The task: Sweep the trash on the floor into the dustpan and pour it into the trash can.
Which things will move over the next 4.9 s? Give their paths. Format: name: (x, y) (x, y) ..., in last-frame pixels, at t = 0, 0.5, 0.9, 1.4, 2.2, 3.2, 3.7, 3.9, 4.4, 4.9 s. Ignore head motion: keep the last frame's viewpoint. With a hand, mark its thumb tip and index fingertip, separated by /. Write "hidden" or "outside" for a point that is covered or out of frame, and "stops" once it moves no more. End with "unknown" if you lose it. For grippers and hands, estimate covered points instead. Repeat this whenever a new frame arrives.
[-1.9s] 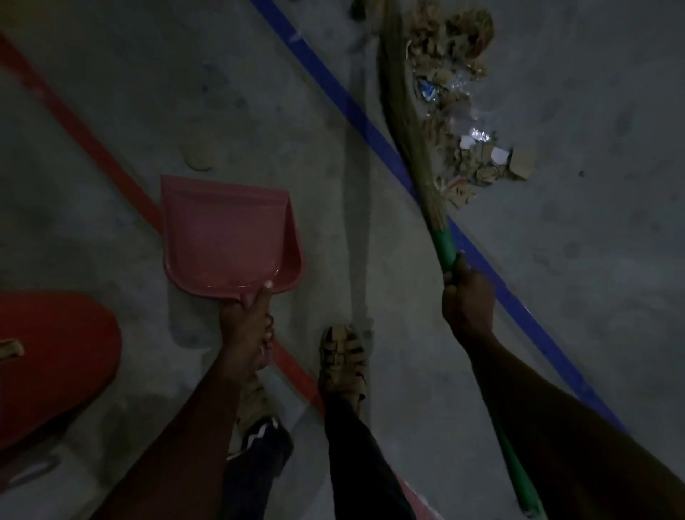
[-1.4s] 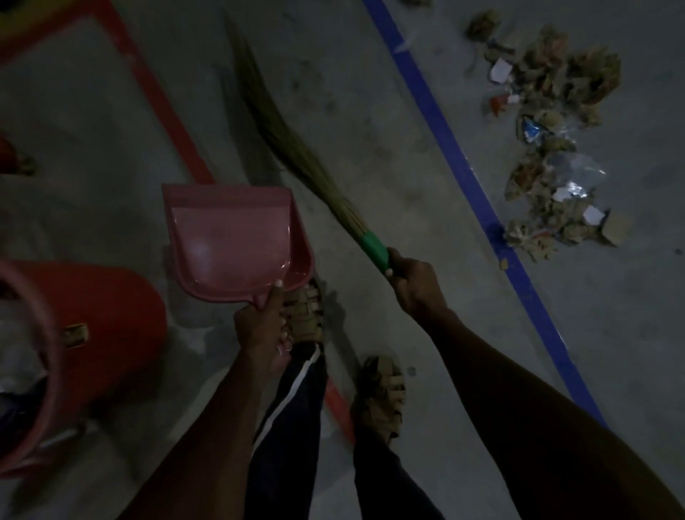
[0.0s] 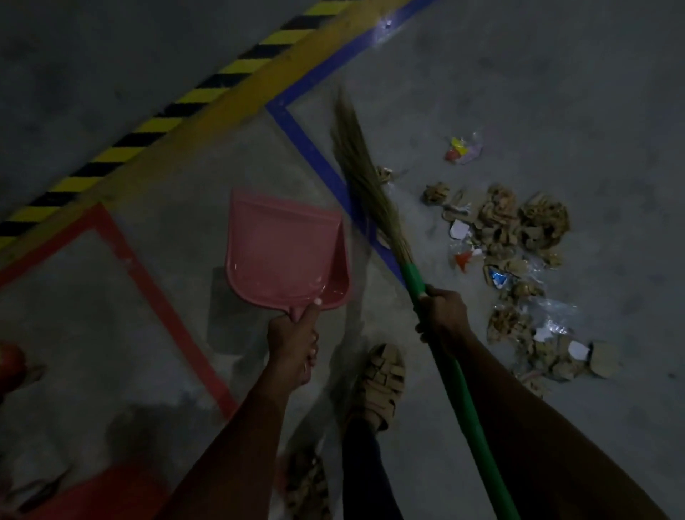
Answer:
pink plastic dustpan: (287, 253) (369, 241) (323, 268) (311, 242) (331, 249) (425, 289) (437, 303) (445, 307) (468, 311) (455, 327)
grass broom with green handle: (410, 271) (505, 343) (429, 339) (470, 360) (461, 315) (540, 325) (523, 457) (562, 461) (665, 389) (531, 457)
pile of cardboard and plastic scraps: (524, 273) (530, 267) (534, 269) (534, 262) (535, 279) (561, 317) (551, 333) (555, 333) (555, 333) (547, 329)
left hand: (317, 298)/(310, 323) (383, 290)/(375, 312) (341, 313)/(329, 337) (320, 293)/(308, 312) (334, 298)/(317, 312) (411, 338)/(389, 350) (422, 353)/(403, 364) (429, 357)/(411, 365) (453, 357)/(434, 369) (431, 368)/(412, 377)
right hand: (424, 297)/(423, 290) (513, 377)/(521, 357) (439, 365)/(445, 343) (465, 403)/(482, 378) (459, 340)/(462, 332) (536, 350)/(528, 344) (515, 495)/(529, 482) (550, 500)/(571, 490) (639, 422)/(662, 422) (507, 496)/(532, 490)

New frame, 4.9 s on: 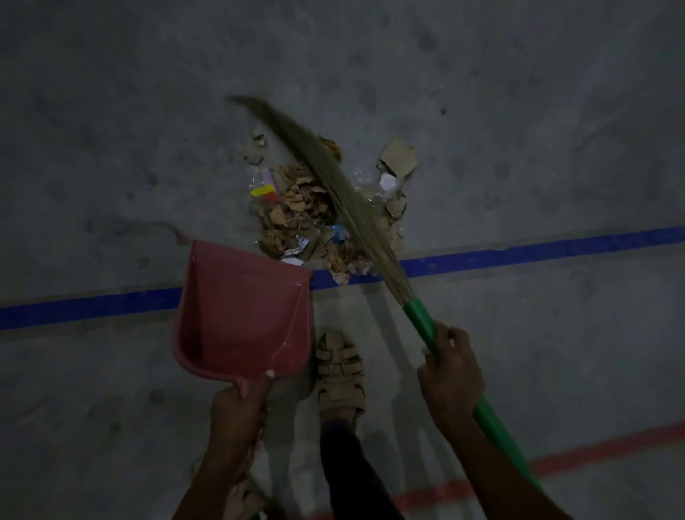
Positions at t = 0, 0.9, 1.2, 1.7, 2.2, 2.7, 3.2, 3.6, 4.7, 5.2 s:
pink plastic dustpan: (246, 315) (261, 306) (264, 288) (270, 299) (250, 281) hidden hidden hidden hidden outside
grass broom with green handle: (414, 308) (437, 274) (415, 275) (376, 329) (384, 337) outside hidden hidden hidden hidden
pile of cardboard and plastic scraps: (321, 209) (324, 220) (319, 216) (273, 241) (250, 228) outside hidden hidden outside outside
left hand: (271, 369)/(259, 403) (252, 345)/(233, 364) (246, 324)/(224, 334) (270, 328)/(254, 346) (259, 330)/(241, 358) unknown
right hand: (429, 357)/(436, 331) (436, 311)/(453, 291) (420, 308)/(432, 289) (390, 366)/(393, 343) (402, 381)/(406, 354) outside unknown

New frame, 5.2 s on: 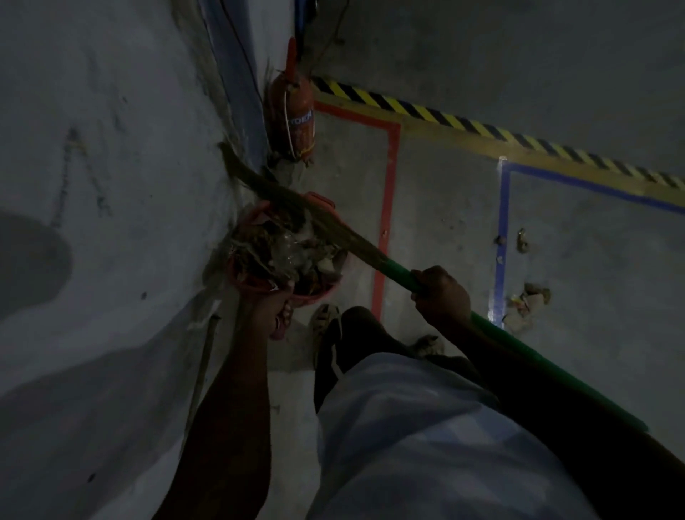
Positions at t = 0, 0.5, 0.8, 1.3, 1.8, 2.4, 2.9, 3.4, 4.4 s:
pink plastic dustpan: (280, 263) (275, 289) (296, 316) (344, 425) (307, 441) (273, 431) (285, 414) (350, 369) (370, 297)
grass broom with green handle: (391, 268) (416, 278) (443, 304) (476, 395) (399, 395) (326, 384) (368, 389) (448, 387) (418, 298)
left hand: (291, 286)/(283, 304) (292, 292)/(289, 298) (312, 317)/(314, 338) (372, 438)/(377, 471) (339, 444)/(347, 468) (306, 449)/(306, 463) (312, 443)/(309, 451) (363, 405)/(359, 417) (373, 334)/(374, 338)
right hand: (414, 293)/(412, 273) (439, 309)/(438, 287) (467, 334)/(467, 312) (498, 427)/(497, 398) (424, 413)/(417, 396) (342, 391)/(337, 383) (383, 400)/(381, 395) (459, 403)/(458, 396) (418, 306)/(420, 312)

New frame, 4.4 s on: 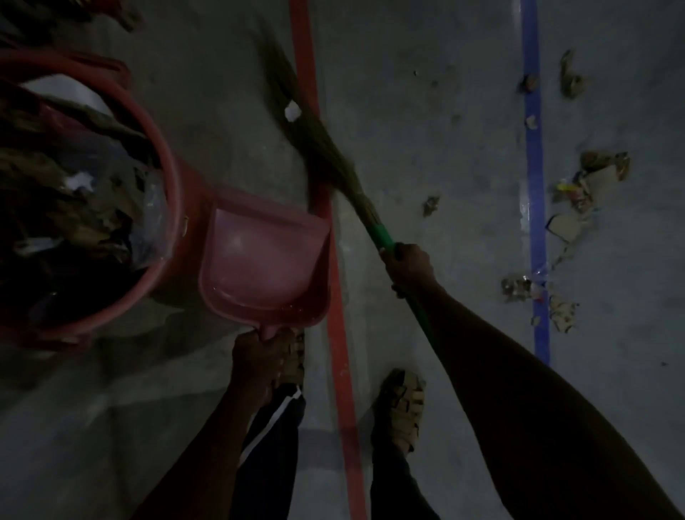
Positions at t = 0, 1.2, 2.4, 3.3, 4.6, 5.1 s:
pink plastic dustpan: (268, 261) (392, 163) (439, 190) (379, 218) (495, 247) (579, 223)
grass broom with green handle: (380, 234) (504, 171) (576, 340) (461, 303) (562, 372) (589, 325)
small heap of scraps with colourful wrapper: (583, 193) (583, 193) (644, 284) (637, 298) (608, 291) (600, 289)
left hand: (291, 334)/(288, 347) (401, 235)/(393, 245) (426, 257)/(411, 260) (366, 288)/(355, 295) (469, 302)/(460, 313) (551, 287)/(542, 292)
right hand: (382, 249)/(389, 259) (504, 185)/(499, 200) (567, 352)/(548, 361) (450, 326)/(469, 309) (535, 408)/(566, 385) (572, 348)/(590, 336)

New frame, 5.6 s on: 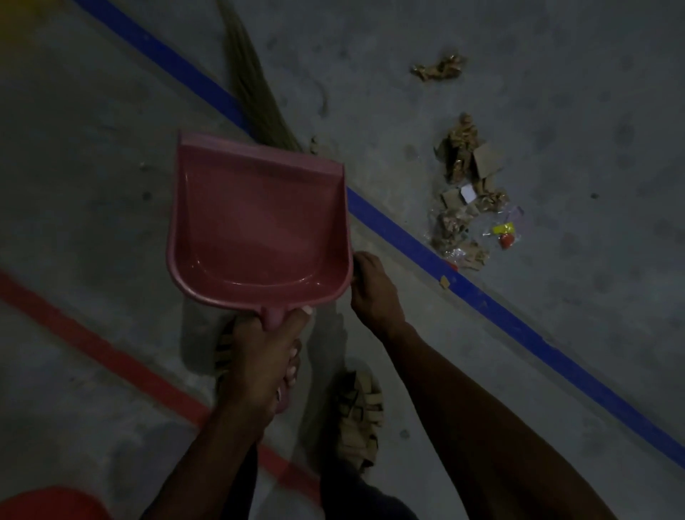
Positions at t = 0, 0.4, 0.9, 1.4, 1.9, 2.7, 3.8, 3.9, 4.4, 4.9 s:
pink plastic dustpan: (260, 225) (275, 233) (315, 203) (320, 196) (358, 206) (364, 218) (377, 227) (379, 231) (388, 305) (383, 309)
grass broom with green handle: (345, 247) (393, 281) (424, 270) (425, 162) (443, 317) (429, 298) (451, 304) (449, 333) (510, 326) (506, 333)
small heap of scraps with colourful wrapper: (471, 198) (471, 198) (471, 198) (471, 198) (488, 191) (514, 207) (500, 228) (496, 241) (470, 254) (470, 254)
left hand: (303, 306)/(290, 334) (310, 314)/(296, 342) (339, 291)/(328, 317) (342, 281)/(330, 301) (369, 293)/(368, 302) (371, 306)/(359, 324) (381, 310)/(366, 320) (379, 313)/(365, 326) (367, 361)/(352, 373) (357, 357)/(345, 363)
right hand: (352, 277)/(350, 256) (396, 313)/(402, 289) (424, 302)/(433, 280) (428, 182)/(433, 171) (446, 353)/(454, 332) (433, 328)/(437, 313) (453, 336)/(460, 321) (451, 366)/(458, 351) (503, 359)/(518, 343) (491, 364)/(509, 350)

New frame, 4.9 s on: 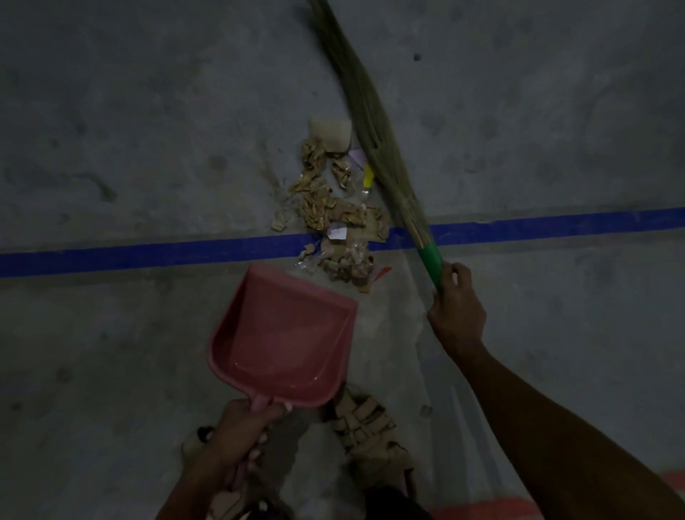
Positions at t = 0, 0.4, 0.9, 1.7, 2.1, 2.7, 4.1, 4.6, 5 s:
pink plastic dustpan: (286, 338) (291, 299) (287, 304) (178, 371) (157, 333) (178, 314) (307, 327) (309, 345) (303, 362)
grass broom with green handle: (429, 254) (408, 312) (391, 340) (318, 274) (302, 268) (304, 316) (400, 376) (445, 356) (440, 378)
small heap of scraps with colourful wrapper: (337, 209) (315, 240) (282, 287) (178, 359) (159, 321) (184, 307) (295, 323) (297, 342) (292, 359)
left hand: (290, 408)/(279, 427) (288, 361)/(273, 369) (290, 360)/(276, 372) (208, 437)/(190, 461) (177, 392)/(167, 409) (186, 370)/(167, 388) (283, 383)/(264, 394) (280, 414)/(272, 423) (280, 439)/(273, 449)
right hand: (438, 294)/(444, 268) (421, 358)/(423, 326) (416, 380)/(411, 350) (338, 314)/(334, 285) (321, 303)/(317, 275) (333, 346)/(319, 319) (418, 416)/(417, 388) (453, 398)/(458, 375) (449, 422)/(452, 395)

